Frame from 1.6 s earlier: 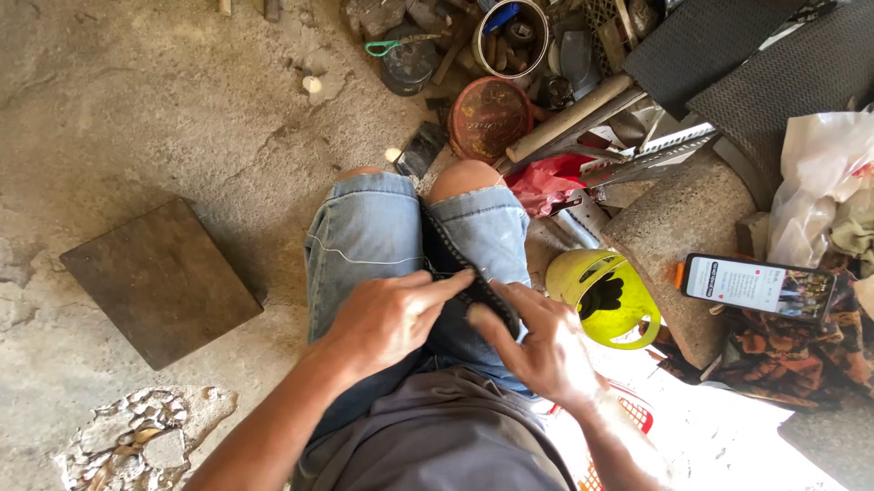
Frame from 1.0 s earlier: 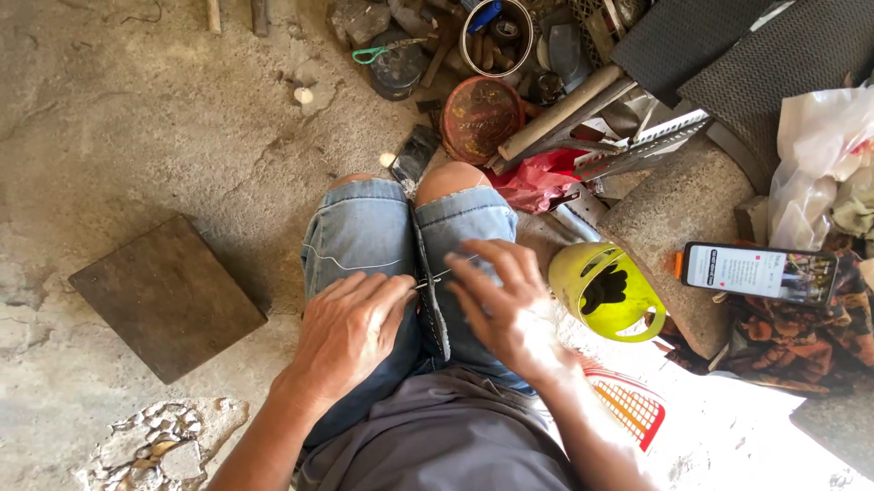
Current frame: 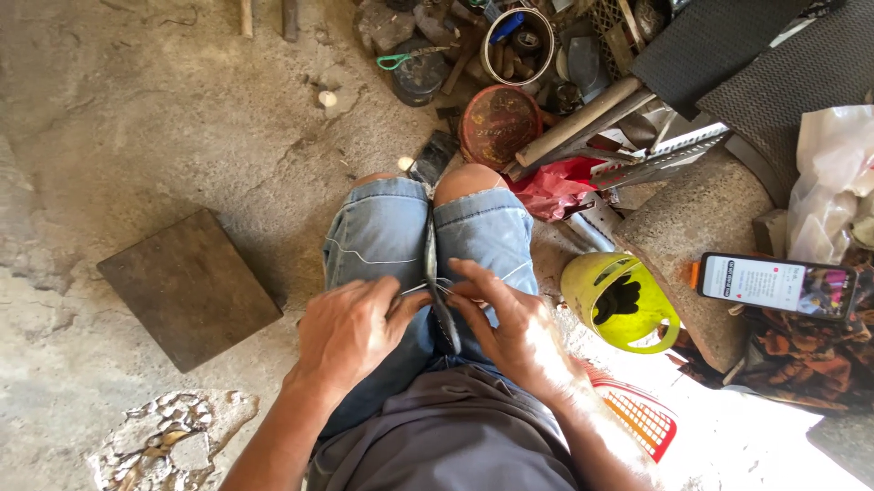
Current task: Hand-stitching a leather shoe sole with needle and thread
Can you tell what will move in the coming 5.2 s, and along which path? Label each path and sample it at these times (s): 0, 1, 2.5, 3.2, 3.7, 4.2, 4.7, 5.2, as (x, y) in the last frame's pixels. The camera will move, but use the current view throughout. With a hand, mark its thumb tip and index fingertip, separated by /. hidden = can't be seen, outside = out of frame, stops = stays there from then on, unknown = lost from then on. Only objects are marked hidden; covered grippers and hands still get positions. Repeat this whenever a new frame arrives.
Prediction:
black leather shoe sole: (436, 284) (462, 276) (463, 272) (458, 277) (461, 274) (466, 273) (470, 259) (471, 257)
stitching awl: (412, 289) (435, 294) (245, 320) (478, 341) (486, 343) (493, 344) (490, 316) (487, 286)
white thread: (445, 286) (449, 291) (363, 292) (364, 314) (357, 344) (363, 318) stops
left hand: (425, 298)/(387, 310) (438, 308)/(417, 311) (250, 329)/(250, 318) (473, 320)/(479, 311) (475, 318)/(481, 304) (487, 321)/(492, 306) (481, 317)/(493, 286) (462, 322)/(488, 292)
right hand: (456, 302)/(454, 264) (500, 305)/(495, 270) (511, 298)/(514, 315) (546, 315)/(531, 301) (567, 318)/(528, 284) (519, 330)/(502, 308) (519, 300)/(519, 307) (528, 292)/(520, 289)

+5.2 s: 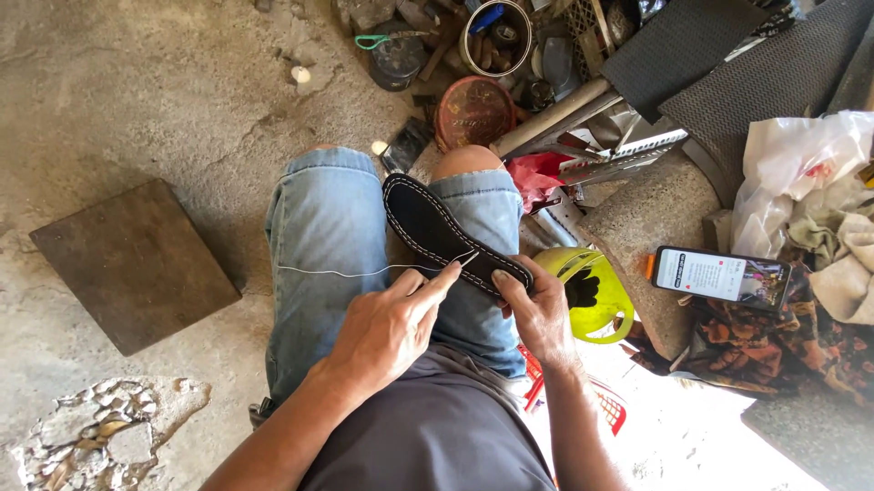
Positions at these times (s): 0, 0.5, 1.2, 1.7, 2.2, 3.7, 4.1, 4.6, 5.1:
black leather shoe sole: (445, 239) (443, 238) (444, 251) (442, 248) (427, 268) (431, 262) (438, 253) (431, 240) (438, 252)
stitching awl: (462, 265) (464, 265) (452, 267) (434, 268) (417, 269) (409, 283) (397, 268) (333, 282) (264, 297)
white thread: (355, 274) (355, 274) (355, 274) (355, 274) (448, 270) (416, 290) (424, 273) (342, 274) (362, 277)
left hand: (435, 300)/(462, 270) (434, 303)/(465, 271) (415, 294)/(452, 270) (426, 286)/(463, 261) (395, 284)/(410, 281) (447, 303)/(399, 297) (402, 292)/(389, 287) (453, 284)/(447, 286) (273, 307)/(266, 293)
right hand: (499, 275)/(492, 273) (498, 277)/(492, 273) (468, 290)/(471, 274) (463, 295)/(471, 274) (447, 279)/(450, 261) (495, 348)/(489, 313) (486, 289)/(471, 279) (490, 286)/(481, 293) (490, 284)/(498, 307)

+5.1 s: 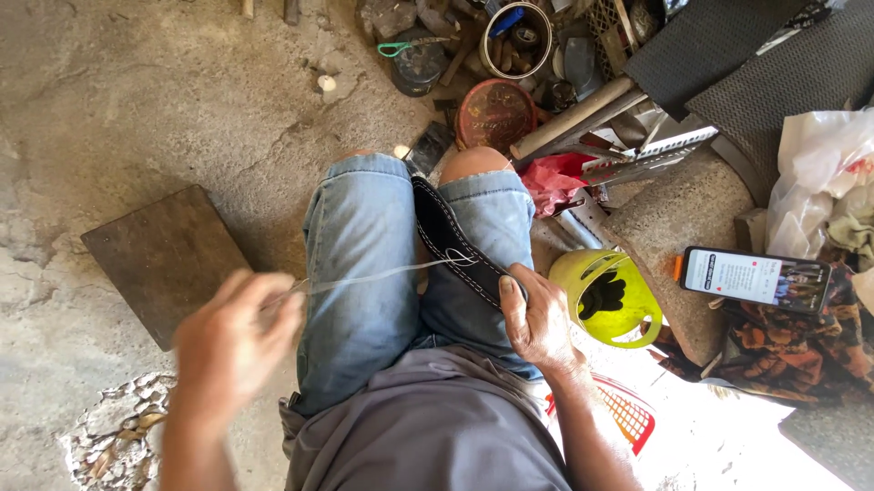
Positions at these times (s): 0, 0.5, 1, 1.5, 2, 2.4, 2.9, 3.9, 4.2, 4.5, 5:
black leather shoe sole: (456, 250) (456, 254) (458, 252) (458, 249) (460, 245) (459, 246) (457, 249) (429, 254) stops
stitching awl: (289, 292) (477, 326) (480, 325) (481, 315) (472, 272) (482, 274) (480, 277) (433, 263) (430, 263) (428, 266) hidden
white thread: (382, 274) (374, 279) (378, 277) (367, 279) (367, 279) (367, 279) (367, 279) (470, 263) (443, 267) (444, 267) (408, 270)
left hand: (298, 302)/(291, 288) (469, 300)/(477, 292) (473, 297)/(478, 287) (467, 295)/(479, 279) (445, 309)/(471, 278) (451, 312)/(481, 282) (446, 309)/(480, 281) (414, 276)/(429, 271) (412, 275)/(421, 271) (425, 275)/(422, 272) (403, 297)/(346, 306)
right hand: (508, 281)/(516, 305) (539, 300)/(518, 285) (561, 290)/(526, 261) (531, 277)/(511, 287) (502, 276)/(504, 273) (505, 276)/(504, 278) (490, 293)/(498, 287) (517, 249)/(532, 235) (458, 282)/(459, 273) (474, 291)/(469, 289) (457, 282)/(456, 252)

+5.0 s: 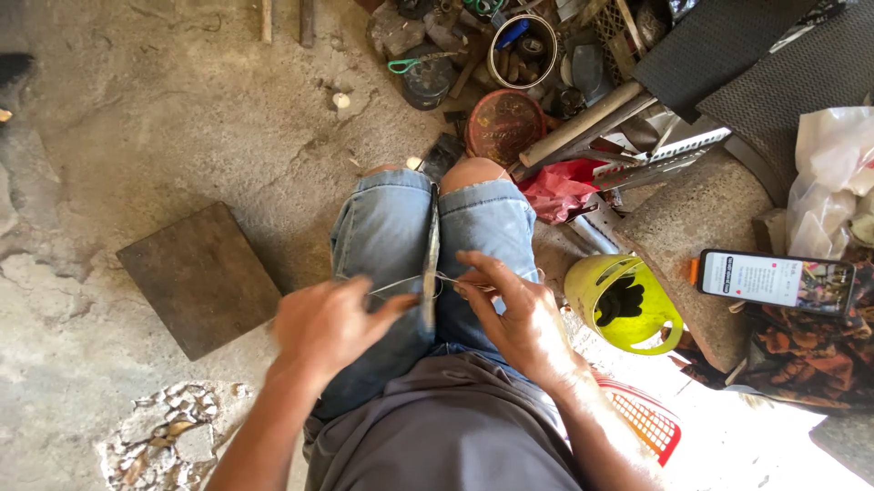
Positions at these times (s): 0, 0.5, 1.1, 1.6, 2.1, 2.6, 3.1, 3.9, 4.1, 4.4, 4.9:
black leather shoe sole: (432, 262) (432, 262) (455, 251) (457, 252) (459, 252) (459, 255) (461, 254) stops
stitching awl: hidden hidden (465, 281) (469, 276) (461, 290) (454, 304) (484, 328) (492, 313) (492, 312) (476, 274) (501, 282)
white thread: (417, 278) (420, 295) (359, 290) (347, 288) (431, 303) (382, 271) (396, 286) (378, 275) stops
left hand: (411, 304)/(357, 315) (449, 312)/(406, 308) (470, 283)/(464, 282) (458, 270)/(453, 273) (396, 350)/(377, 363) (436, 298)/(434, 246) (477, 305)/(486, 294) (478, 295)/(490, 288) (478, 293)/(489, 286) (453, 298)/(468, 281) (469, 321)/(497, 283)
right hand: (463, 288)/(461, 259) (555, 337)/(540, 358) (489, 300)/(486, 269) (495, 305)/(491, 288) (503, 302)/(496, 281) (494, 304)/(490, 283) (554, 266)/(554, 282) (535, 278)/(519, 288) (542, 275)/(532, 298) (516, 290)/(528, 285) (526, 285)/(526, 293)

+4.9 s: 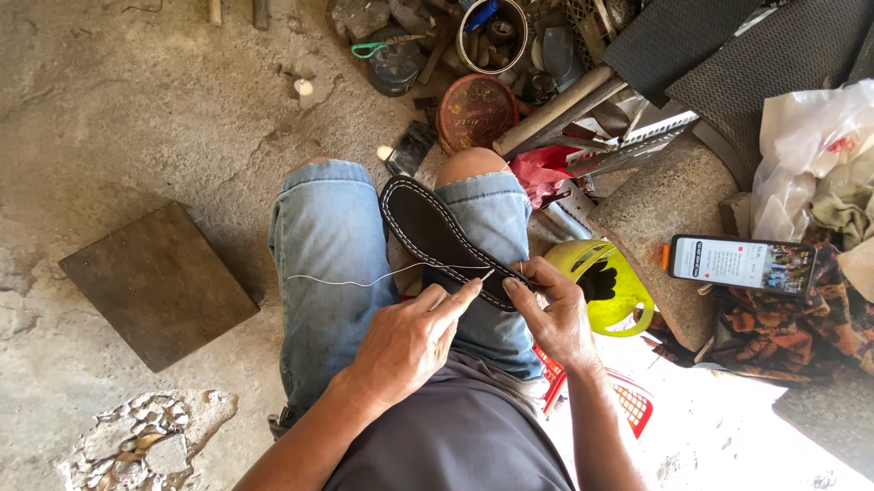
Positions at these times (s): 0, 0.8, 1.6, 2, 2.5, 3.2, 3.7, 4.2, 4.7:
black leather shoe sole: (445, 248) (437, 249) (433, 265) (425, 266) (425, 266) (418, 266) (435, 254) (438, 250) (438, 261)
stitching awl: (482, 278) (457, 275) (449, 276) (430, 282) (428, 284) (376, 299) (390, 297) hidden hidden
white thread: (366, 284) (366, 284) (466, 280) (442, 284) (436, 284) (395, 287) (417, 282) (349, 284) (358, 285)
left hand: (452, 319)/(478, 280) (429, 305)/(458, 280) (424, 299)/(449, 278) (423, 290)/(425, 284) (422, 292)/(416, 290) (411, 323)/(363, 317) (395, 310)/(384, 300) (459, 289)/(455, 289) (440, 290)/(419, 319)
right hand: (508, 281)/(508, 288) (470, 293)/(483, 283) (527, 262)/(518, 259) (462, 290)/(458, 281) (452, 288)/(442, 275) (493, 353)/(491, 378) (483, 298)/(476, 269) (489, 296)/(483, 290) (493, 305)/(502, 306)

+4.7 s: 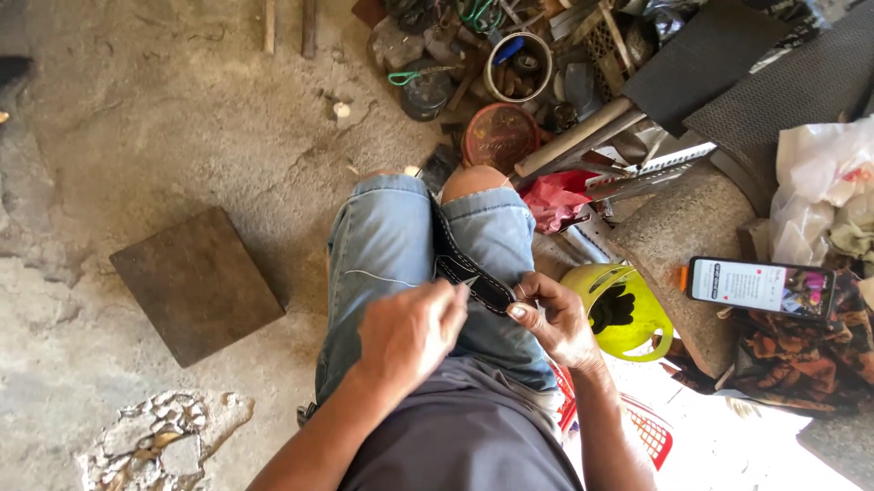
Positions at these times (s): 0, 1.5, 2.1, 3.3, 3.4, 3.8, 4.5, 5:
black leather shoe sole: (463, 266) (460, 258) (461, 257) (350, 279) (313, 281) (234, 306) (404, 266) (388, 239)
stitching awl: hidden (487, 336) (487, 337) (380, 384) (351, 394) (265, 449) (312, 323) (420, 254)
left hand: (466, 291)/(443, 318) (477, 310)/(482, 290) (467, 312)/(481, 292) (381, 351)/(390, 323) (349, 363)/(358, 333) (258, 409)/(266, 368) (318, 328)/(323, 314) (395, 296)/(408, 261)
right hand: (514, 308)/(523, 312) (554, 288)/(545, 288) (510, 314)/(503, 274) (401, 334)/(416, 344) (371, 340)/(389, 348) (299, 384)/(306, 367) (446, 283)/(467, 304) (450, 255)/(446, 275)

